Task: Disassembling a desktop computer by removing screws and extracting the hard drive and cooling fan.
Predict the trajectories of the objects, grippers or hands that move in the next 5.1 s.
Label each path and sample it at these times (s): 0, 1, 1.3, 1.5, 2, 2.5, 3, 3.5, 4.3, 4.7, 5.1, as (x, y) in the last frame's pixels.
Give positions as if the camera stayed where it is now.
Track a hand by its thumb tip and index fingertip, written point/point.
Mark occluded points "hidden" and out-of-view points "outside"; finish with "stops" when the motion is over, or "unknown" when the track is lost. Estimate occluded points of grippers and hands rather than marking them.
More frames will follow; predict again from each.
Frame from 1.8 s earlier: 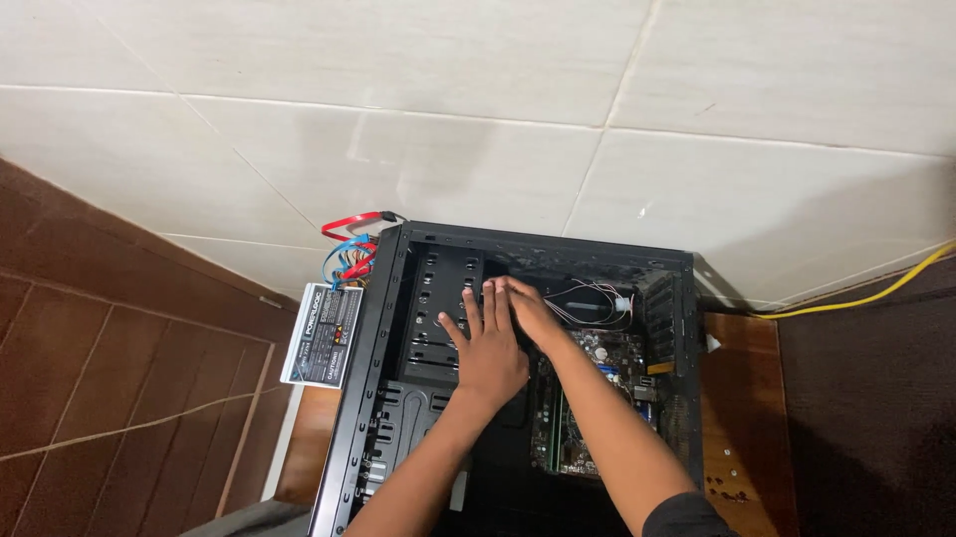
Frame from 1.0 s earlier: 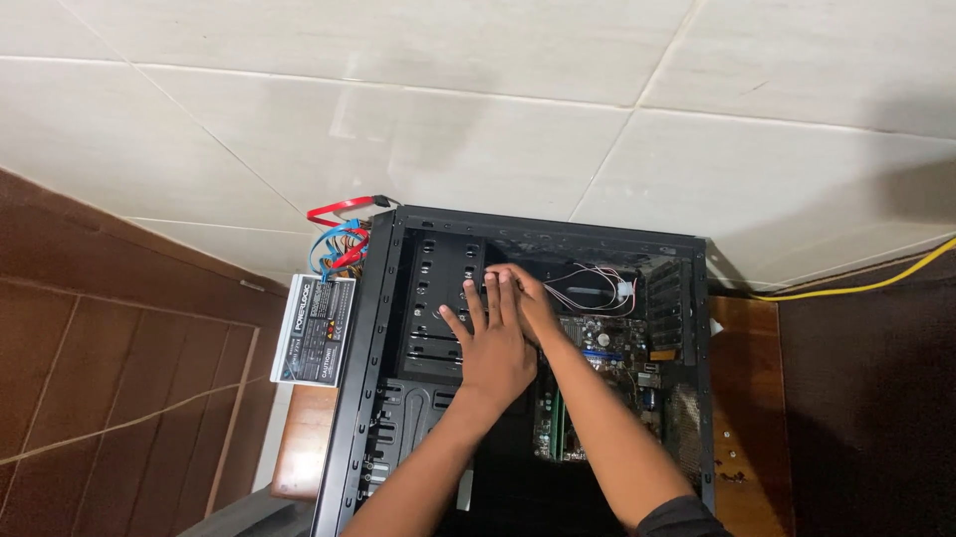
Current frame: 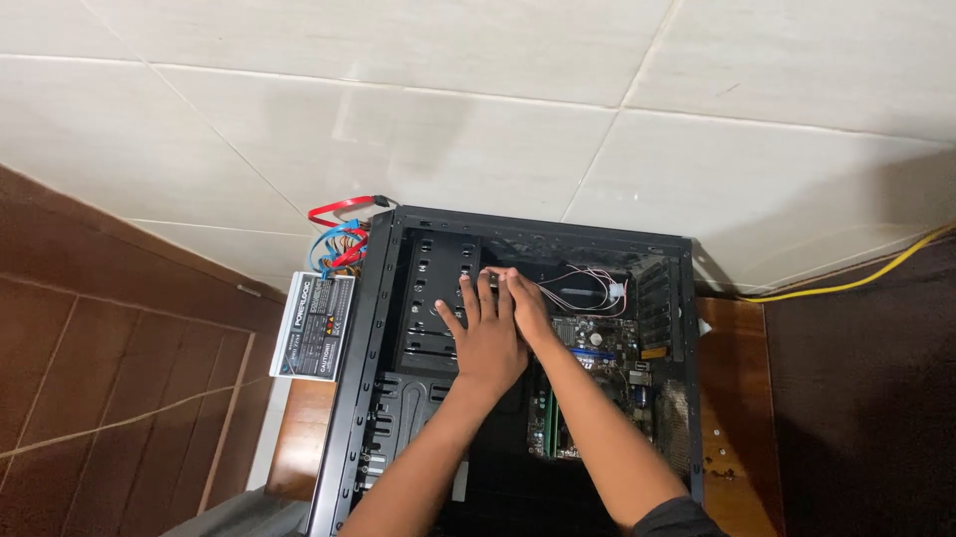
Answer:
green-handled screwdriver: hidden hidden hidden hidden (737, 422) (731, 430) (753, 402) (650, 328) (591, 330) (603, 334) (649, 368)
left hand: (519, 343)/(502, 281) (505, 341)/(502, 281) (503, 340)/(502, 281) (505, 341)/(503, 281) (505, 342)/(501, 281) (505, 341)/(501, 281) (507, 342)/(503, 281) (509, 340)/(504, 282) (550, 347)/(561, 326) (549, 341)/(553, 328) (557, 349)/(563, 335)
right hand: (511, 265)/(486, 268) (760, 362)/(750, 335) (723, 419)/(718, 402) (692, 400)/(674, 393) (731, 426)/(721, 405) (724, 445)/(723, 428) (729, 412)/(733, 405) (615, 335)/(622, 326) (559, 340)/(575, 333) (595, 353)/(586, 329) (668, 384)/(651, 371)

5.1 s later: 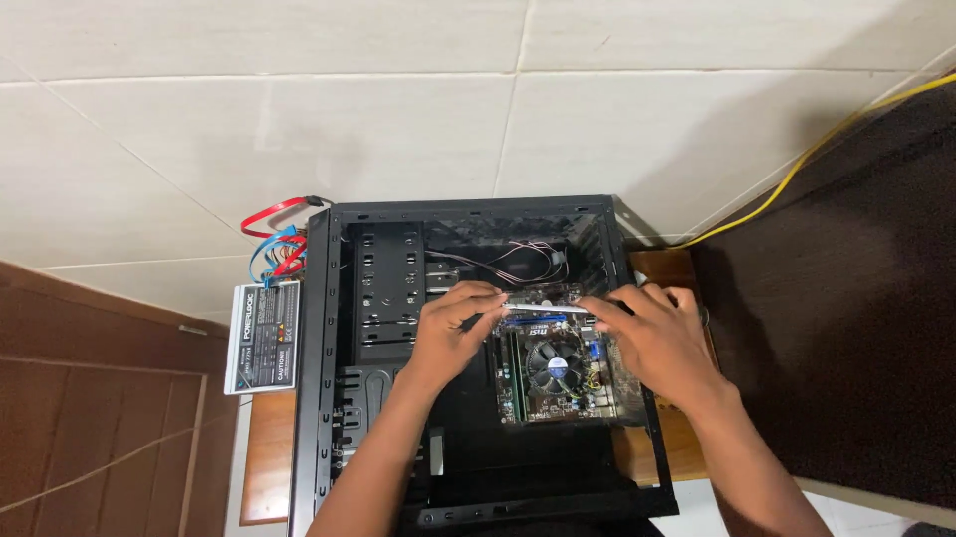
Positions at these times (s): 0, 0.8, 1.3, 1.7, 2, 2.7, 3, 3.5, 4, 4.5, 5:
green-handled screwdriver: (592, 312) (604, 332) (601, 345) (597, 286) (546, 289) (564, 277) (565, 277) (557, 279) (547, 270) (437, 215) (415, 211)
small metal screw: (503, 306) (507, 308) hidden hidden hidden (476, 253) (475, 254) (466, 259) (448, 258) (370, 244) (350, 249)
left hand: (506, 308)/(509, 294) (501, 317)/(508, 313) (499, 314)/(505, 306) (486, 292)/(491, 284) (457, 277)/(461, 261) (481, 310)/(461, 268) (480, 310)/(466, 269) (480, 310)/(470, 279) (480, 314)/(471, 291) (477, 312)/(471, 292) (477, 301)/(470, 294)
right hand: (610, 322)/(594, 314) (608, 369)/(592, 330) (668, 393)/(632, 345) (667, 285)/(650, 262) (615, 288)/(587, 294) (632, 283)/(606, 286) (634, 283)/(607, 287) (627, 284)/(600, 285) (615, 272)/(594, 264) (456, 208)/(473, 184) (432, 197)/(445, 175)

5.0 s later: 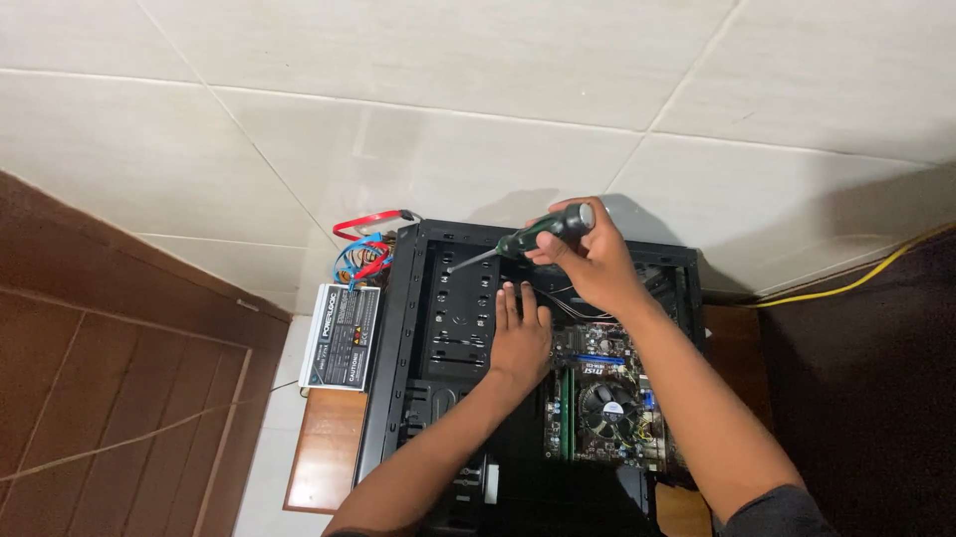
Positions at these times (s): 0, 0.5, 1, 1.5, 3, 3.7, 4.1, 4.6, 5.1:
green-handled screwdriver: (517, 243) (549, 238) (551, 244) (556, 244) hidden (499, 247) (505, 251) (500, 256) (501, 246)
small metal screw: (450, 270) (484, 271) (484, 275) (489, 275) hidden hidden hidden hidden hidden
left hand: (542, 329)/(535, 321) (540, 345)/(552, 297) (542, 341)/(549, 295) (538, 343)/(550, 297) (540, 346)/(544, 312) stops
right hand: (539, 233)/(551, 212) (573, 223)/(590, 198) (580, 230)/(595, 208) (581, 232)/(598, 210) (474, 233)/(484, 194) (507, 218)/(508, 203) (502, 239)/(507, 210) (505, 247)/(503, 214) (512, 226)/(503, 206)

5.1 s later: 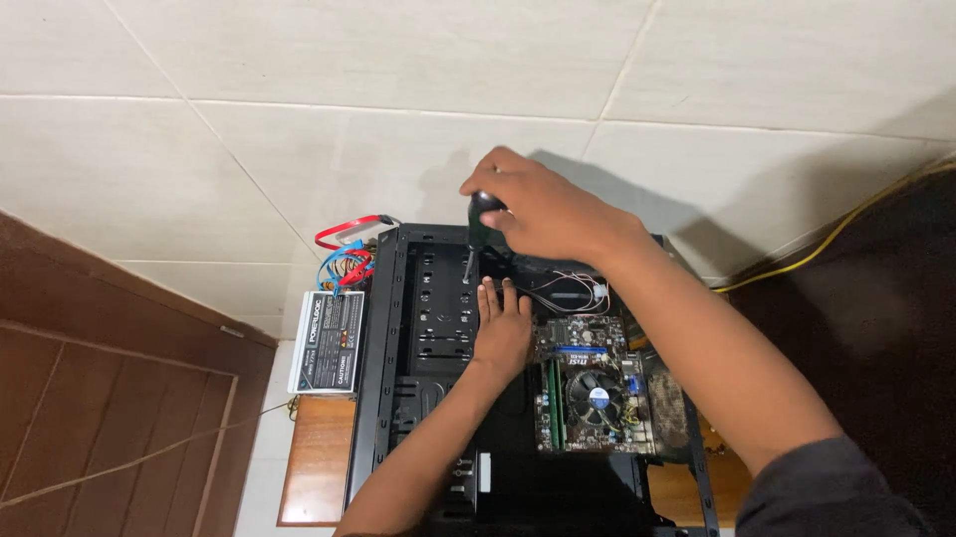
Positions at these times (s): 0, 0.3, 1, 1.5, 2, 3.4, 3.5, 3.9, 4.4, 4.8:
right hand: (486, 216)/(476, 199) (477, 226)/(478, 198) (474, 228)/(473, 200) (474, 236)/(461, 206) (479, 217)/(500, 191) (490, 227)/(474, 202) (482, 228)/(477, 197) (478, 233)/(467, 211) (467, 229)/(470, 194) (485, 228)/(462, 214)

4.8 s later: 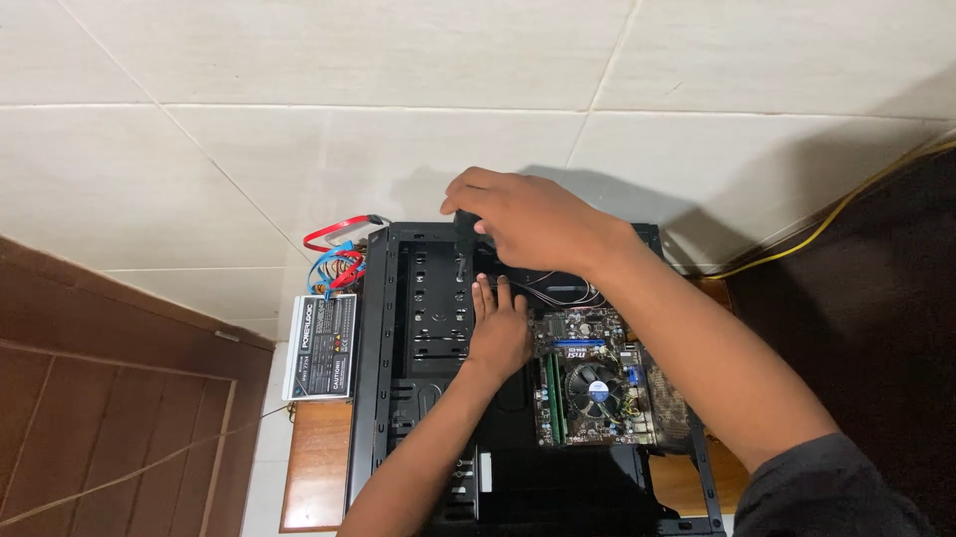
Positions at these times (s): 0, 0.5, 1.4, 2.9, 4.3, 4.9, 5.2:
left hand: (526, 332)/(516, 309) (525, 331)/(516, 309) (523, 330)/(514, 310) (519, 304)/(512, 290) (510, 327)/(508, 292) stops
right hand: (476, 227)/(451, 213) (456, 228)/(474, 196) (458, 226)/(452, 202) (472, 229)/(459, 205) (487, 223)/(466, 203) (487, 219)/(465, 204) (479, 219)/(465, 203)

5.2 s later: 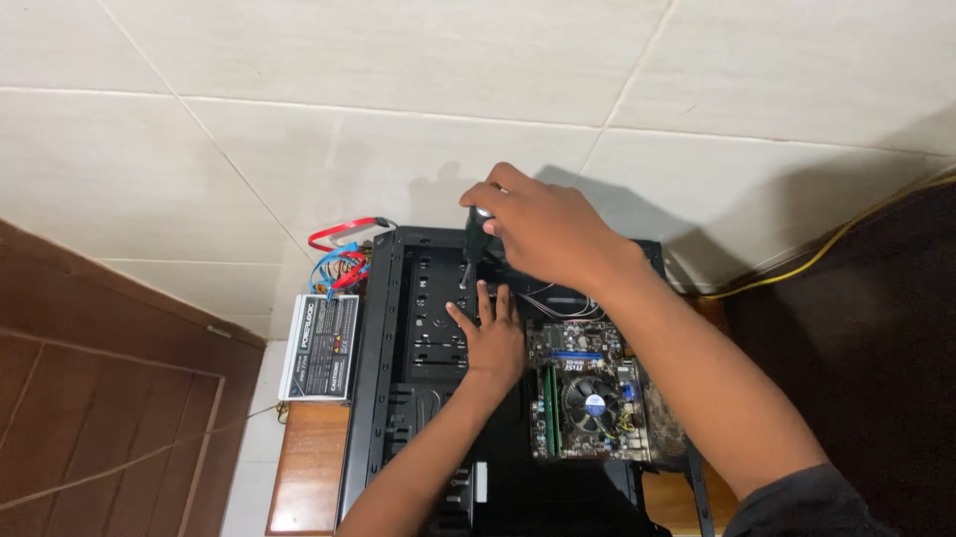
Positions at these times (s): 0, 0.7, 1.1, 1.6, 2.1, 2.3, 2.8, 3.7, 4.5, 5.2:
right hand: (490, 226)/(476, 210) (488, 233)/(468, 217) (475, 230)/(481, 205) (479, 238)/(472, 219) (482, 226)/(488, 202) (480, 224)/(489, 201) (484, 235)/(495, 204) (455, 228)/(474, 205) (451, 246)/(464, 221) (459, 231)/(465, 210)

